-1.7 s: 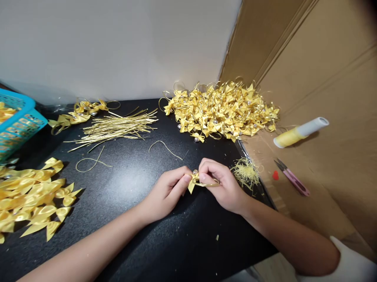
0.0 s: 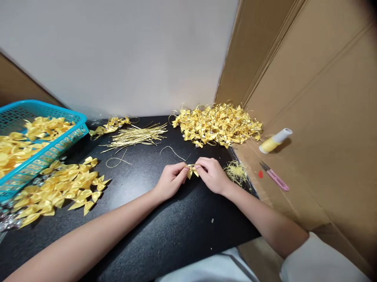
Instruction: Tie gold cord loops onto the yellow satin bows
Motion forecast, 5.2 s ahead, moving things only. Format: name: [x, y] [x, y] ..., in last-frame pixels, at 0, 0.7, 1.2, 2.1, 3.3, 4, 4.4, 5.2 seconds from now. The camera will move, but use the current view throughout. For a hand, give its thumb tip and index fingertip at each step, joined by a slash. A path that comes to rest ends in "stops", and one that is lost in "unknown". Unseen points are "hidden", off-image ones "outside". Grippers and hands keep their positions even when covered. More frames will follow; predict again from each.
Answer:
yellow satin bow with bell and gold loop: [191, 170] [193, 171] [196, 168] [228, 174] [235, 172] [236, 171] hidden hidden
pink thread snips: [274, 176] [274, 176] [267, 177] [253, 178] [242, 176] [268, 164] [272, 160] [281, 174]
left hand: [190, 167]/[185, 181] [192, 171]/[190, 175] [195, 170]/[185, 169] [229, 177]/[233, 168] [239, 175]/[240, 170] [236, 174]/[240, 166] [225, 115]/[226, 104] [161, 157]/[159, 153]
right hand: [195, 165]/[198, 175] [199, 163]/[200, 171] [238, 161]/[236, 160] [257, 180]/[245, 176] [246, 176]/[240, 172] [268, 167]/[261, 162] [275, 164]/[269, 160] [276, 171]/[276, 166]

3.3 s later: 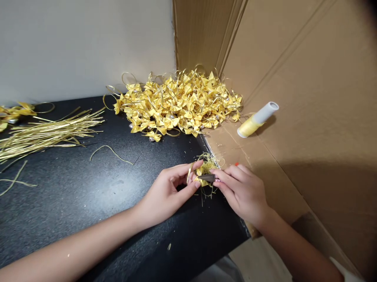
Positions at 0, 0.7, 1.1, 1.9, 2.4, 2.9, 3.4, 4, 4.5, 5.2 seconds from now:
pink thread snips: [212, 179] [244, 159] [251, 150] [260, 166] [265, 170] stops
thin gold cord piece: [112, 151] [112, 151] [112, 151] [112, 151] [112, 151] [118, 160] [125, 169] [136, 175] [132, 180] [131, 182]
left hand: [203, 183]/[208, 172] [199, 182]/[206, 167] [184, 90]/[184, 70] [92, 167]/[90, 160] [79, 163]/[81, 168] [77, 197]/[95, 175] [91, 175]/[85, 196] [123, 187]/[131, 183] [120, 190]/[123, 192] [111, 188]/[111, 202]
right hand: [216, 180]/[209, 173] [245, 164]/[236, 155] [253, 156]/[248, 150] [255, 164]/[256, 155] [114, 174]/[105, 164] [66, 181]/[69, 180] [121, 175]/[119, 176] [124, 183]/[128, 186] [118, 191]/[117, 187] [121, 186]/[126, 190]

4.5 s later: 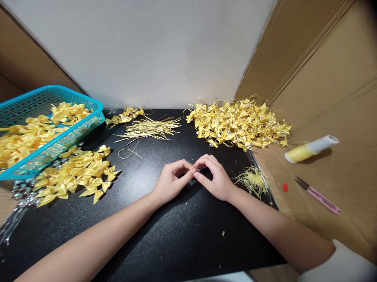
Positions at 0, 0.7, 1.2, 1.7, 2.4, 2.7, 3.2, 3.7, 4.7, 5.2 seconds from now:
left hand: [197, 172]/[195, 175] [190, 169]/[189, 179] [191, 172]/[187, 183] [190, 171]/[187, 181] [190, 164]/[187, 172] [195, 169]/[192, 177] [190, 170]/[187, 179] [199, 171]/[196, 176] [198, 170]/[194, 177] [196, 169]/[195, 175]
right hand: [195, 173]/[195, 170] [197, 170]/[198, 174] [197, 168]/[198, 172] [195, 172]/[197, 175] [199, 172]/[201, 168] [193, 175]/[191, 169] [202, 169]/[198, 173] [201, 169]/[199, 174] [197, 170]/[196, 173] [195, 174]/[195, 170]

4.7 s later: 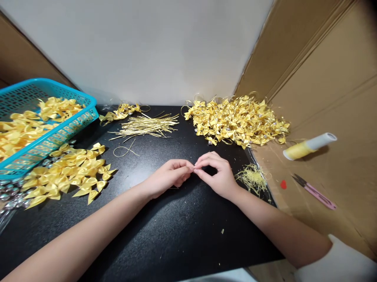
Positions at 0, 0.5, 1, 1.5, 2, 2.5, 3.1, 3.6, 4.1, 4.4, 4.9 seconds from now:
thin gold cord piece: [194, 169] [195, 168] [195, 169] [196, 169] [197, 169] [195, 169] [195, 171] [196, 174] [197, 172] [203, 171] [232, 173]
left hand: [197, 168]/[192, 175] [195, 167]/[194, 173] [197, 170]/[194, 176] [197, 170]/[195, 176] [197, 169]/[195, 177] [197, 169]/[193, 177] [194, 172]/[190, 178] [191, 175]/[186, 180] [191, 176]/[187, 180] [203, 176]/[205, 174] [234, 172]/[228, 182]
right hand: [196, 169]/[195, 171] [194, 173]/[194, 168] [199, 168]/[196, 171] [198, 169]/[197, 170] [196, 173]/[192, 165] [200, 169]/[196, 169] [202, 171]/[201, 162] [203, 172]/[201, 164] [207, 170]/[204, 162] [209, 168]/[207, 161] [283, 172]/[280, 167]

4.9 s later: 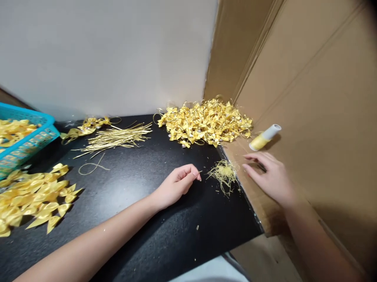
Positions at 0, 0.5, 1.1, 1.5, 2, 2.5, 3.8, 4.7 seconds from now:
pink thread snips: [269, 172] [272, 169] [229, 183] [228, 183] [227, 184] [228, 185] [270, 172] [271, 177]
thin gold cord piece: [200, 172] [219, 179] [220, 180] [220, 180] [221, 181] [221, 182] [199, 148] [165, 191]
left hand: [200, 171]/[198, 181] [218, 176]/[216, 184] [221, 177]/[220, 186] [221, 178]/[219, 189] [220, 179]/[219, 189] [220, 180]/[219, 189] [195, 147]/[199, 155] [178, 252]/[181, 262]
right hand: [245, 164]/[244, 159] [269, 170]/[267, 169] [228, 184]/[222, 190] [228, 182]/[224, 190] [225, 184]/[221, 188] [227, 184]/[224, 190] [263, 173]/[262, 169] [163, 185]/[162, 188]

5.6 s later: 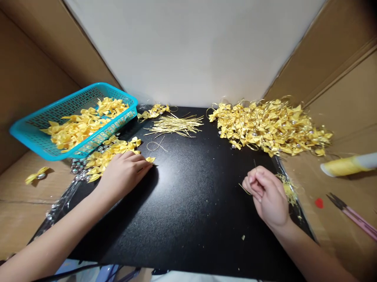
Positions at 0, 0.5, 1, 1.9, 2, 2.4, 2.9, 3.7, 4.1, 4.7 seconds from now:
thin gold cord piece: [245, 188] [234, 179] [231, 182] [228, 182] [231, 182] [232, 183] [225, 184] stops
yellow satin bow: [147, 161] [225, 171] [223, 174] [221, 180] [222, 180] stops
left hand: [155, 169]/[153, 171] [225, 168]/[223, 172] [223, 179]/[221, 175] [223, 184]/[223, 181] [224, 185]/[225, 179] [221, 178]/[221, 173] [222, 180]/[225, 171] stops
right hand: [254, 171]/[251, 183] [237, 181]/[243, 199] [235, 186]/[239, 202] [238, 182]/[229, 186] [241, 180]/[232, 187] [234, 186]/[235, 202] [230, 188]/[232, 202] [229, 186]/[229, 199] [228, 186]/[229, 199] [228, 186]/[226, 198]

